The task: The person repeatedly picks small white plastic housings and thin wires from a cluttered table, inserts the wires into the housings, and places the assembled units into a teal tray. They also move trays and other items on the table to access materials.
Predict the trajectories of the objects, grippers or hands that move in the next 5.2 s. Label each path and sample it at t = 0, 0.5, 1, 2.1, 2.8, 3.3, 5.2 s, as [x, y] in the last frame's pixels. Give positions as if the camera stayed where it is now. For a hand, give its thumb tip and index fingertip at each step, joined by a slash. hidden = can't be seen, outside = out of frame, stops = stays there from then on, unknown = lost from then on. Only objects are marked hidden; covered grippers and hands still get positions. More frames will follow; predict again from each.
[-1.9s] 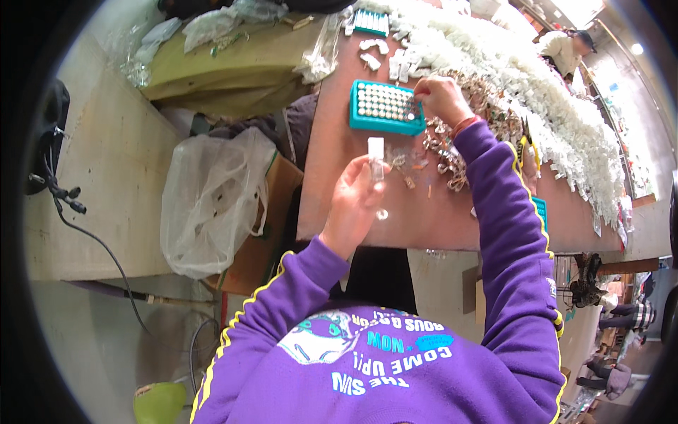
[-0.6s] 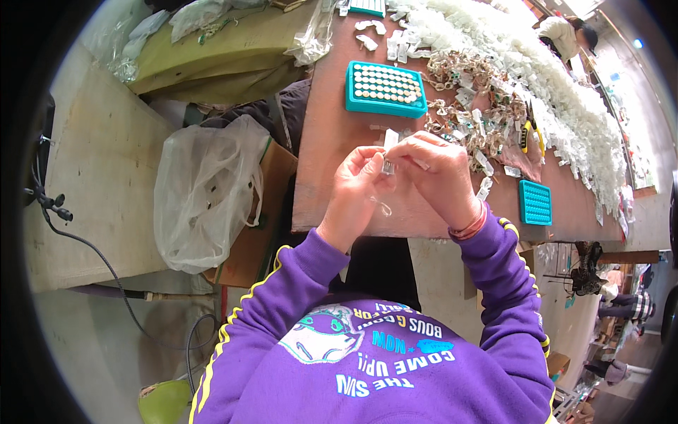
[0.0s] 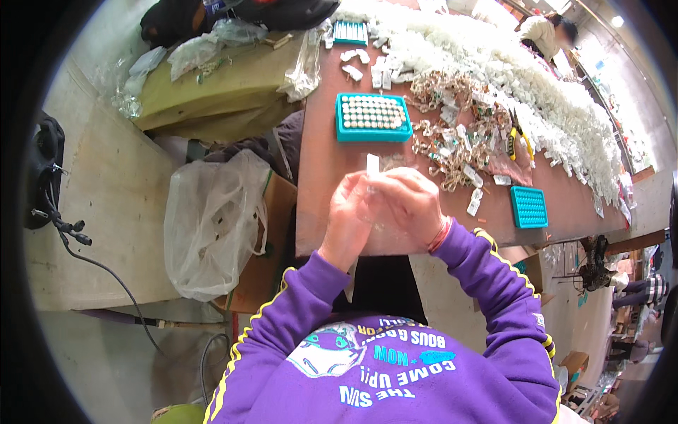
small white plastic housing with thin wire: [373, 174] [374, 174] [380, 175] [382, 179] [378, 176] [379, 176] [343, 97]
teal tray of button batteries: [373, 117] [373, 117] [373, 117] [373, 117] [373, 117] [373, 117] [383, 130]
left hand: [359, 179]/[369, 173] [360, 176]/[369, 171] [368, 180]/[372, 174] [370, 178]/[377, 174] [364, 177]/[372, 173] [367, 179]/[372, 174] [333, 95]/[333, 93]
right hand: [381, 196]/[373, 181] [404, 176]/[401, 164] [392, 195]/[388, 187] [395, 184]/[392, 177] [391, 192]/[389, 181] [383, 185]/[384, 179] [396, 101]/[393, 115]

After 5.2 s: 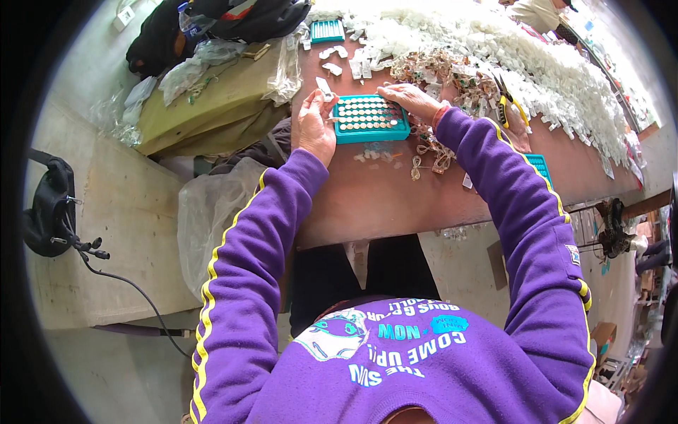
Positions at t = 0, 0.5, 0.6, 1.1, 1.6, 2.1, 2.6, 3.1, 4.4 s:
small white plastic housing with thin wire: [326, 93] [361, 144] [364, 151] [372, 157] [382, 163] [379, 161] [388, 174] [389, 179] [339, 170]
left hand: [316, 93]/[317, 91] [347, 149]/[357, 146] [353, 154]/[363, 151] [360, 162]/[368, 156] [372, 167]/[376, 162] [366, 164]/[374, 160] [373, 172]/[387, 162] [383, 183]/[391, 170] [327, 176]/[329, 158]
right hand: [377, 88]/[378, 102] [395, 98]/[392, 93] [394, 101]/[390, 97] [394, 124]/[393, 118] [392, 167]/[388, 160] [393, 165]/[389, 144] [390, 174]/[390, 164] [393, 189]/[387, 172] [371, 162]/[368, 158]

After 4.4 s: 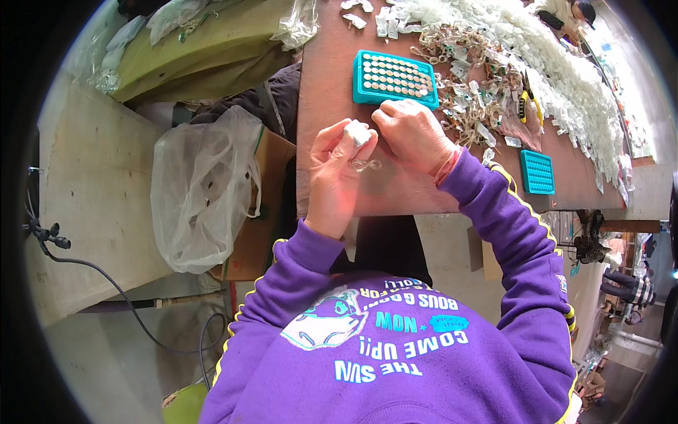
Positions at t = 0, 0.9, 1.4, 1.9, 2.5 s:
small white plastic housing with thin wire: [358, 134] [404, 144] [405, 145] stops
left hand: [343, 138]/[348, 118] [388, 137]/[397, 129] [390, 140]/[403, 131] stops
right hand: [386, 129]/[384, 124] [431, 119]/[424, 122] [417, 140]/[420, 135] [421, 140]/[420, 137] [424, 145]/[426, 141]

